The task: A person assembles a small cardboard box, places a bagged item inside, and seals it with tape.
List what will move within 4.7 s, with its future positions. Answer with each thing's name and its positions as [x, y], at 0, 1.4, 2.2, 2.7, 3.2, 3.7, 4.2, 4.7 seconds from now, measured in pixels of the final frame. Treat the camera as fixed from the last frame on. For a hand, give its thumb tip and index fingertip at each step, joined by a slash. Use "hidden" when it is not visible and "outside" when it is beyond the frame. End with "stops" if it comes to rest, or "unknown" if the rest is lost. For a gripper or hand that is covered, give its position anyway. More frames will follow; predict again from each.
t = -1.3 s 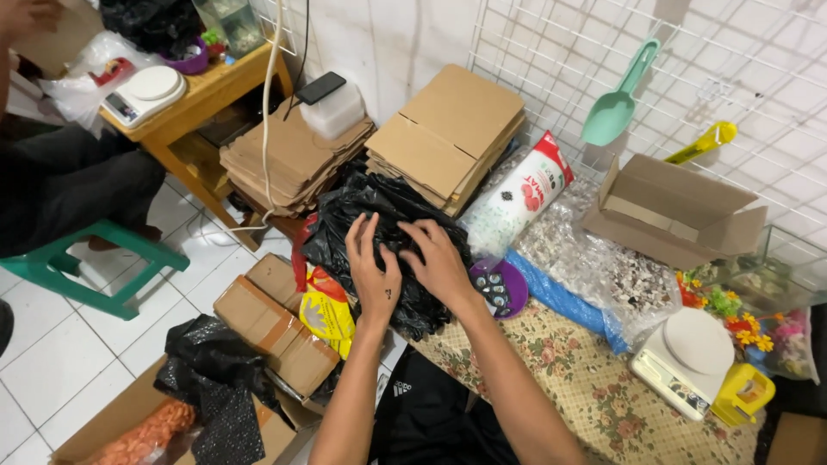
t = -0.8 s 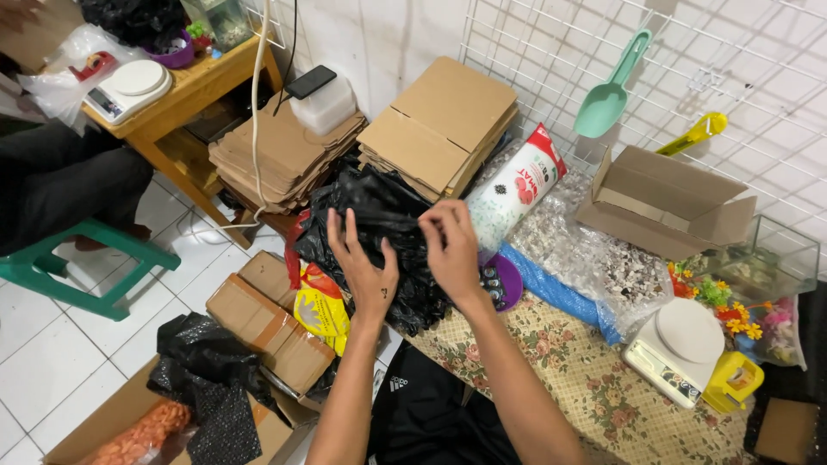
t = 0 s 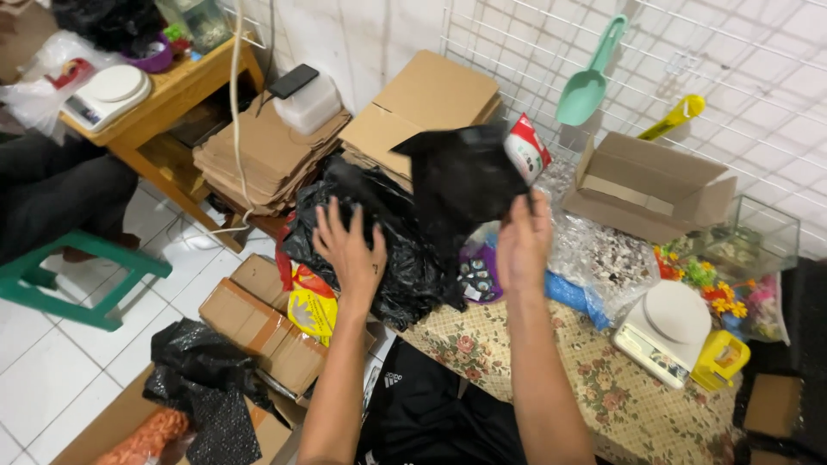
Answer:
black plastic bag: [459, 181] [635, 258] [628, 312] [604, 260] [608, 271] [613, 326] [595, 285] [576, 283]
left hand: [375, 230]/[360, 210] [633, 283]/[599, 256] [648, 322]/[635, 323] [627, 261]/[597, 254] [553, 244]/[558, 222] [621, 323]/[616, 302] [571, 245]/[574, 240] [555, 239]/[553, 229]
right hand: [518, 197]/[520, 186] [662, 284]/[680, 269] [647, 268]/[659, 265] [622, 263]/[635, 258] [680, 294]/[677, 288] [657, 284]/[645, 283] [627, 291]/[639, 272] [593, 298]/[598, 288]

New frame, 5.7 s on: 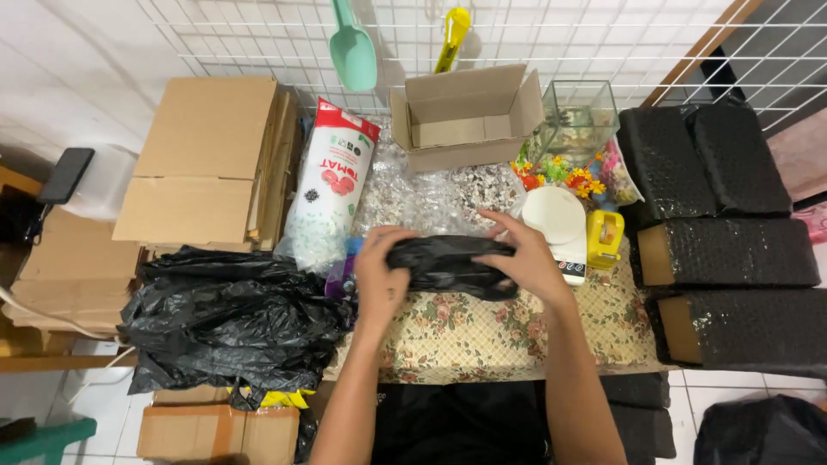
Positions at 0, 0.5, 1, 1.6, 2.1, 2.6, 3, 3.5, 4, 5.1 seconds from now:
black plastic bag: [451, 266] [396, 253] [356, 226] [352, 222] [413, 232] [462, 259] [456, 247] [474, 236] stops
small clear plastic packet: hidden hidden [423, 215] [425, 220] [531, 215] [472, 230] [462, 219] [447, 233] stops
left hand: [396, 270]/[413, 236] [373, 228]/[371, 216] [317, 231]/[300, 237] [320, 241]/[298, 237] [396, 235]/[379, 211] [451, 231]/[449, 200] [424, 247]/[437, 241] [428, 244]/[437, 207] [429, 246]/[428, 206] [422, 238]/[420, 224]
right hand: [479, 264]/[479, 213] [435, 221]/[420, 215] [420, 245]/[425, 216] [416, 251]/[414, 217] [513, 206]/[527, 207] [453, 241]/[461, 220] [462, 225]/[459, 207] [445, 244]/[437, 231] [443, 236]/[439, 208] [522, 230]/[520, 222]

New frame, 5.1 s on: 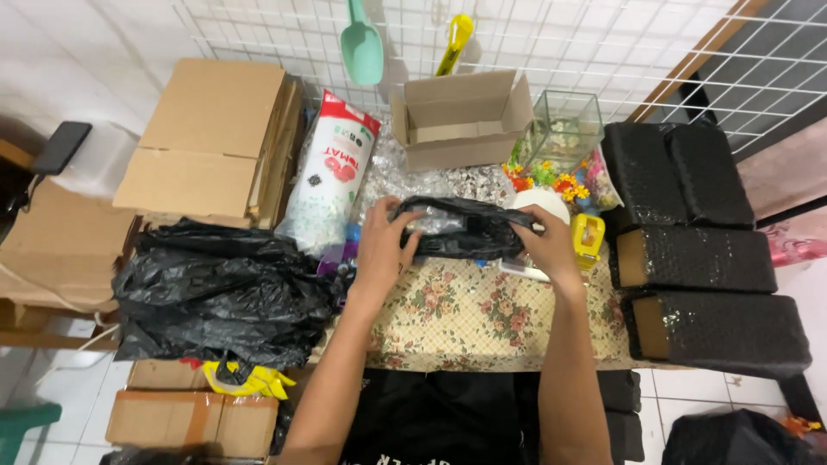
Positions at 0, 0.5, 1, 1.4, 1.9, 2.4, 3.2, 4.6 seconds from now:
black plastic bag: [463, 229] [468, 207] [445, 198] [431, 205] [473, 199] [462, 186] [479, 172] [458, 189]
left hand: [418, 223]/[417, 209] [411, 223]/[412, 195] [376, 158]/[378, 158] [423, 155]/[425, 133] [465, 249]/[419, 212] [457, 193]/[416, 194] [496, 221]/[468, 188] [444, 190]/[426, 182]
right hand: [513, 223]/[511, 216] [547, 180]/[548, 153] [544, 186]/[567, 143] [431, 216]/[429, 203] [499, 190]/[496, 176] [484, 201]/[488, 187] [512, 180]/[526, 175] [477, 197]/[458, 186]

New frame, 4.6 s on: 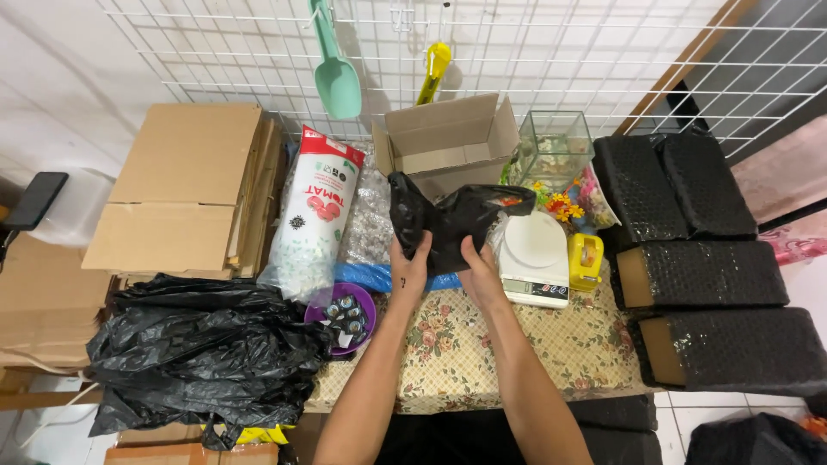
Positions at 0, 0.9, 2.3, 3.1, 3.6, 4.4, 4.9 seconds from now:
black plastic bag: [447, 222] [448, 231] [458, 197] [458, 215] [441, 242] [478, 194] [478, 184]
left hand: [432, 225]/[413, 215] [436, 226]/[409, 233] [452, 243]/[444, 213] [451, 247]/[444, 221] [448, 223]/[398, 183] [406, 215]/[385, 200] [468, 219]/[456, 207]
right hand: [467, 230]/[447, 219] [460, 238]/[463, 217] [466, 231]/[474, 206] [456, 241]/[463, 229] [443, 265]/[445, 261] [481, 223]/[488, 227] [456, 230]/[464, 222]

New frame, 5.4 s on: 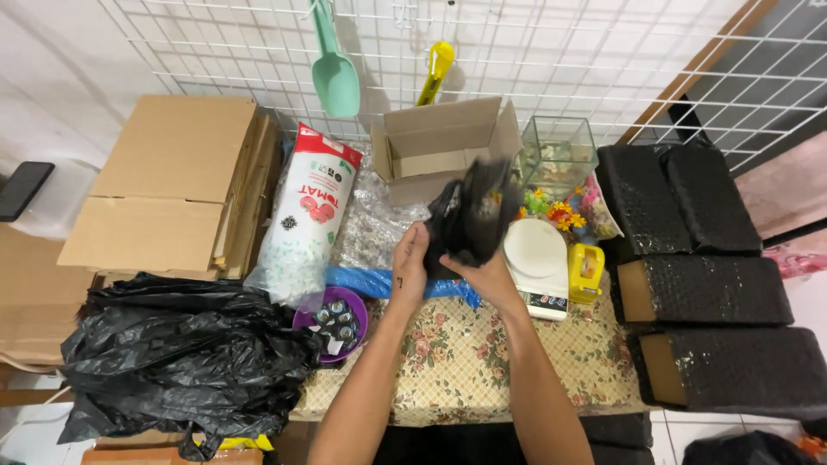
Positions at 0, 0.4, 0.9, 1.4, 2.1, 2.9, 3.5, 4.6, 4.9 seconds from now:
black plastic bag: [469, 220] [481, 243] [429, 240] [460, 250] [466, 243] [463, 256] [451, 248] [454, 226] [468, 218]
left hand: [420, 227]/[434, 228] [478, 307]/[446, 202] [440, 222]/[439, 235] [466, 252]/[394, 208] [471, 258]/[461, 240] [454, 235]/[450, 219] [435, 233]/[446, 215] [442, 237]/[431, 220] [450, 248]/[448, 233]
right hand: [440, 253]/[448, 247] [420, 277]/[433, 257] [431, 287]/[431, 260] [482, 250]/[475, 227] [492, 235]/[472, 228] [463, 241]/[468, 224] [473, 234]/[462, 225] [461, 235]/[470, 214] [484, 224]/[482, 210]

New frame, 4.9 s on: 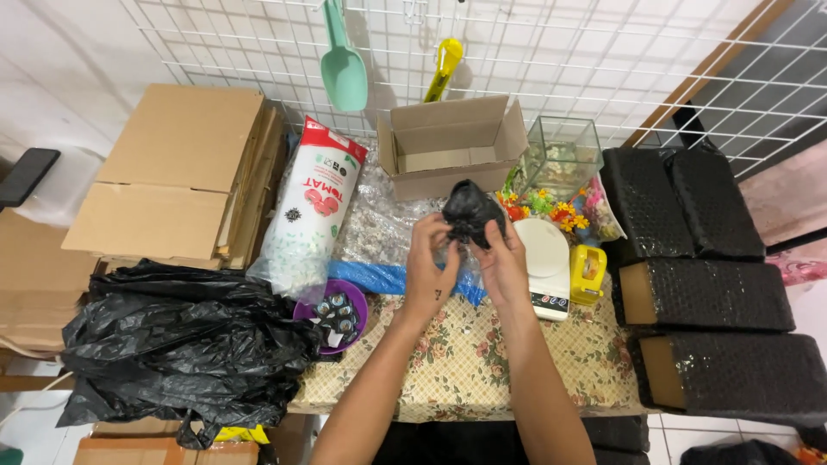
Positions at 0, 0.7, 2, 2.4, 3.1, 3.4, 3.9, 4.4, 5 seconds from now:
black plastic bag: [473, 213] [461, 216] [464, 224] [470, 231] [538, 219] [559, 219] [578, 230] [447, 229] [454, 233]
small open cardboard box: [452, 146] [452, 146] [452, 146] [452, 146] [452, 146] [454, 162] [456, 214] [454, 210] [460, 229]
left hand: [454, 243]/[452, 227] [440, 227]/[441, 232] [444, 233]/[433, 208] [455, 234]/[447, 222] [462, 186]/[469, 156] [452, 202]/[469, 194] [466, 263]/[467, 249] [430, 262]/[430, 247] [434, 221]/[436, 187]
right hand: [488, 220]/[486, 206] [486, 216]/[468, 218] [464, 235]/[487, 206] [461, 240]/[470, 221] [535, 211]/[536, 216] [558, 210]/[554, 219] [578, 222]/[594, 227] [437, 237]/[439, 214] [448, 239]/[440, 222]

